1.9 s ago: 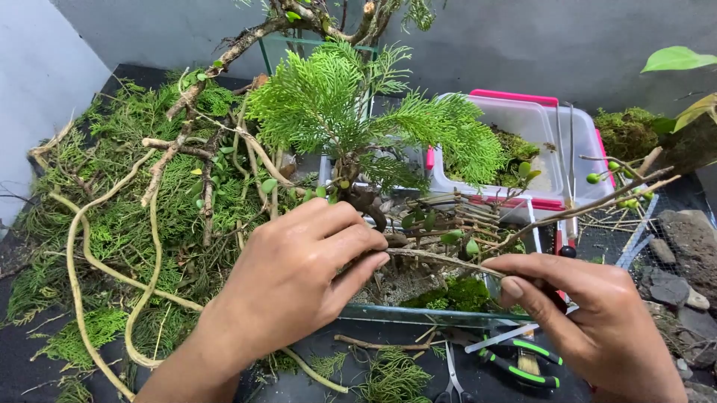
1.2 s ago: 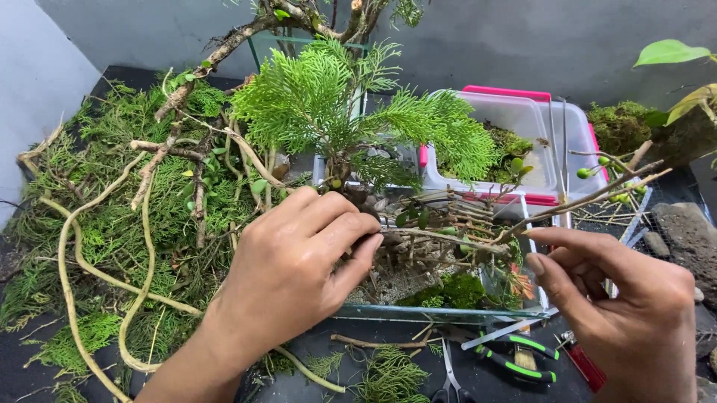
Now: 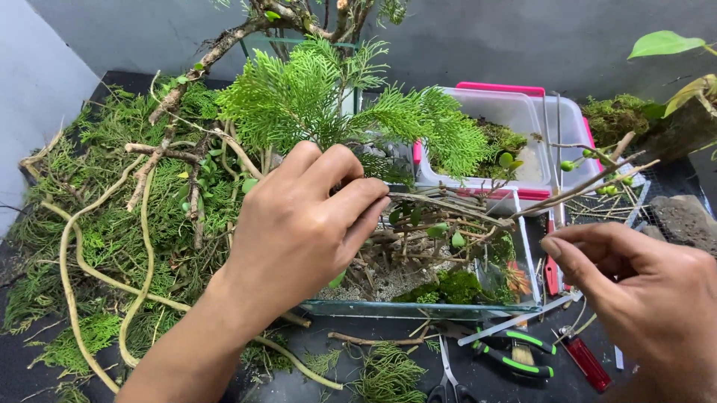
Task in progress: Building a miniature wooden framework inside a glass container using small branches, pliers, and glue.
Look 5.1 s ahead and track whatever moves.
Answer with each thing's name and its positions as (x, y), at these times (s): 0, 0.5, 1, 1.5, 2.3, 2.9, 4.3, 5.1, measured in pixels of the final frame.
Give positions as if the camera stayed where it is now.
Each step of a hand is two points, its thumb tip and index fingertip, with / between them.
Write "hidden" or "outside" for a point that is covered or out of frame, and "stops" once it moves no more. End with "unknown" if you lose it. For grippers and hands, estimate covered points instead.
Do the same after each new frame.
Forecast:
grey-brown twig: (448, 205) (456, 180) (454, 180) (454, 191) (380, 326) (304, 344) (346, 366) (346, 366)
reddish-brown twig: (375, 343) (375, 343) (375, 343) (375, 343) (375, 343) (375, 343) (433, 225) (454, 218)
left hand: (390, 195)/(375, 189) (389, 183)/(382, 166) (392, 179)/(386, 161) (396, 188)/(393, 173) (321, 326)/(316, 314) (263, 349)/(262, 341) (362, 235)/(365, 205) (379, 208)/(370, 226)
right hand: (547, 246)/(555, 233) (535, 235)/(528, 213) (528, 235)/(518, 201) (523, 233)/(515, 206) (585, 356)/(575, 309) (430, 372)/(420, 345) (509, 256)/(510, 251) (685, 226)/(659, 216)

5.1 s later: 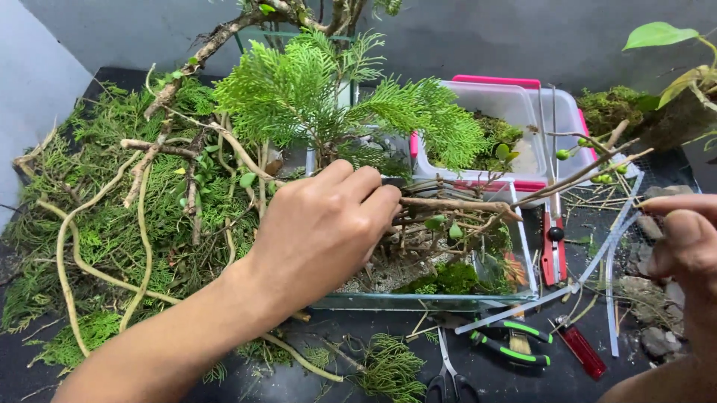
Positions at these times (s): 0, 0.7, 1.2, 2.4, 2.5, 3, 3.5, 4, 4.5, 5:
reddish-brown twig: (450, 205) (453, 185) (451, 178) (450, 195) (458, 203) (368, 380) (369, 339) (371, 322) stops
thin curved green twig: (589, 306) (589, 306) (589, 306) (589, 306) (589, 306) (589, 306) (589, 306) (588, 299) (664, 275) (620, 257)
left hand: (376, 196)/(367, 214) (367, 182)/(368, 205) (367, 181)/(373, 203) (369, 184)/(372, 209) (370, 179)/(376, 203) (313, 368)/(312, 349) (339, 348)/(337, 339) (342, 352)/(348, 331) (341, 355)/(347, 338) (384, 330)/(386, 297)
right hand: (677, 211)/(652, 202) (538, 229)/(537, 207) (530, 231)/(530, 206) (530, 234)/(528, 207) (548, 230)/(546, 201) (620, 269)/(615, 257) (628, 247)/(634, 243) (600, 266)/(612, 279) outside/(706, 256) unknown

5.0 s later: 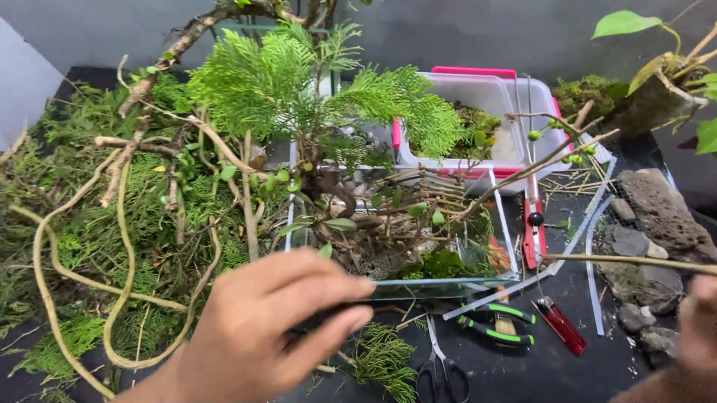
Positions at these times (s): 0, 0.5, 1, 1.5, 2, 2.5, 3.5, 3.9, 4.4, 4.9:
thin curved green twig: (585, 237) (481, 194) (451, 176) (441, 255) (382, 343) (378, 343) (288, 371) (352, 394) (374, 352) (389, 323)
U-shaped pale vine: (131, 364) (131, 364) (131, 364) (131, 364) (131, 364) (131, 364) (131, 364) (131, 364) (131, 364) outside
left hand: (370, 321)/(371, 289) (403, 198)/(403, 187) (387, 166)/(373, 181) (373, 268)/(364, 267) (345, 354)/(344, 345) (338, 353)/(341, 345) (248, 393)/(252, 382) (348, 397)/(346, 391) (210, 316)/(194, 299) (114, 315)/(111, 299)

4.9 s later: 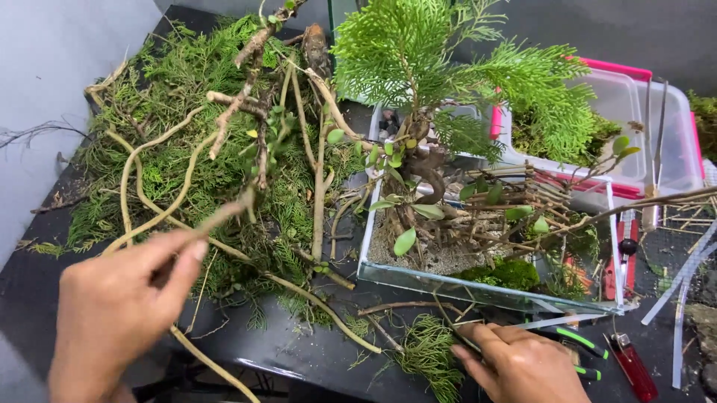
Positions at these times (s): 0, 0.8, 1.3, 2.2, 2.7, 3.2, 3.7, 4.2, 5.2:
long pale winding vine: (123, 190) (123, 190) (118, 204) (137, 202) (124, 195) (117, 206) (108, 207) (115, 206) (103, 212)
U-shaped pale vine: (112, 249) (265, 312) stops
short curved pale vine piece: (339, 214) (339, 214) (339, 214) (339, 214) (339, 214) (339, 214) (357, 193) (365, 191) (348, 171)
left hand: (198, 251)/(195, 235) (292, 281)/(275, 236) (124, 225)/(120, 244) (146, 203)/(164, 220) (185, 274)/(207, 247) (285, 275)/(287, 251) (322, 195)/(338, 204) (360, 208)/(340, 205) (331, 189)/(346, 173)
right hand: (458, 352)/(464, 328) (446, 357)/(453, 333) (443, 354)/(450, 337) (392, 390)/(382, 346) (373, 357)/(377, 345) (384, 353)/(382, 336) (367, 366)/(364, 338) (374, 363)/(370, 339) (363, 365)/(359, 338)

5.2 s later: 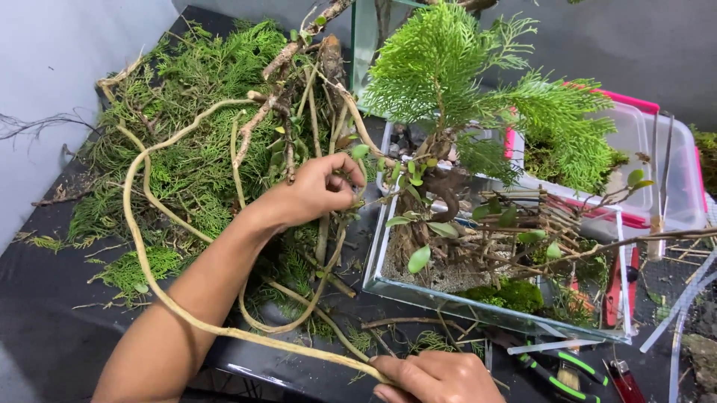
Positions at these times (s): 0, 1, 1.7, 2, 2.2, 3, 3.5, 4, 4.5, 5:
long pale winding vine: (129, 218) (161, 211) (250, 164) (250, 164) (250, 164) (162, 215) (160, 203) (196, 240) (230, 204) (270, 172)
short curved pale vine piece: (363, 185) (337, 376) (616, 232) (616, 219) (607, 215) (241, 256) (263, 213) (277, 233) stops
left hand: (348, 202)/(363, 188) outside (522, 208)/(542, 203) (525, 185)/(544, 192) (517, 193)/(534, 193) (200, 277)/(208, 264) (237, 241)/(242, 219) (323, 354)/(327, 302) (412, 270)/(419, 246) (450, 216)/(448, 208)
right hand: (375, 386)/(371, 357) (373, 383)/(386, 355) (529, 372)/(541, 344) (567, 368)/(578, 339) (570, 366)/(577, 335) outside (365, 395)/(374, 390) (465, 361)/(478, 353) (614, 314)/(635, 296) (647, 274)/(682, 258)

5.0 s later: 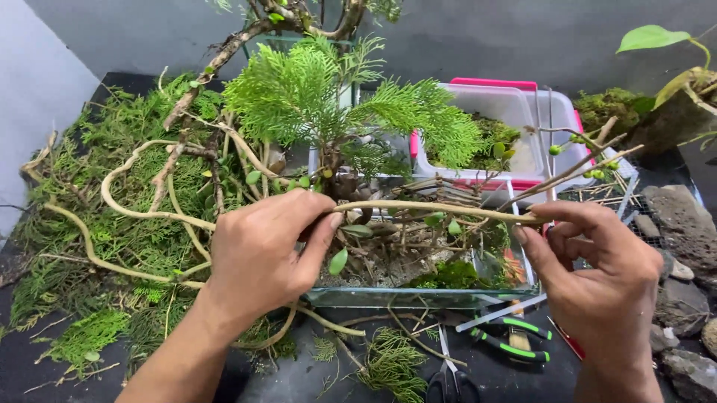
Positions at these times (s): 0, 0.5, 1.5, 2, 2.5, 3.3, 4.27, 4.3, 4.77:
long pale winding vine: (162, 215) (162, 220) (164, 222) (166, 222) (158, 219) (155, 224) (140, 257) (142, 258) (161, 264)
left hand: (338, 218)/(338, 211) (329, 231)/(329, 224) (337, 212)/(334, 208) (342, 213)/(335, 206) (332, 221)/(330, 212) (318, 215)/(314, 206) (361, 308)/(338, 306) (362, 309)/(336, 311) (379, 309)/(357, 311)
right hand: (519, 230)/(538, 210) (523, 230)/(539, 206) (512, 223)/(523, 206) (511, 225)/(518, 209) (509, 226)/(514, 205) (511, 225)/(515, 205) (380, 315)/(384, 291) (379, 312)/(383, 294) (386, 308)/(397, 308)

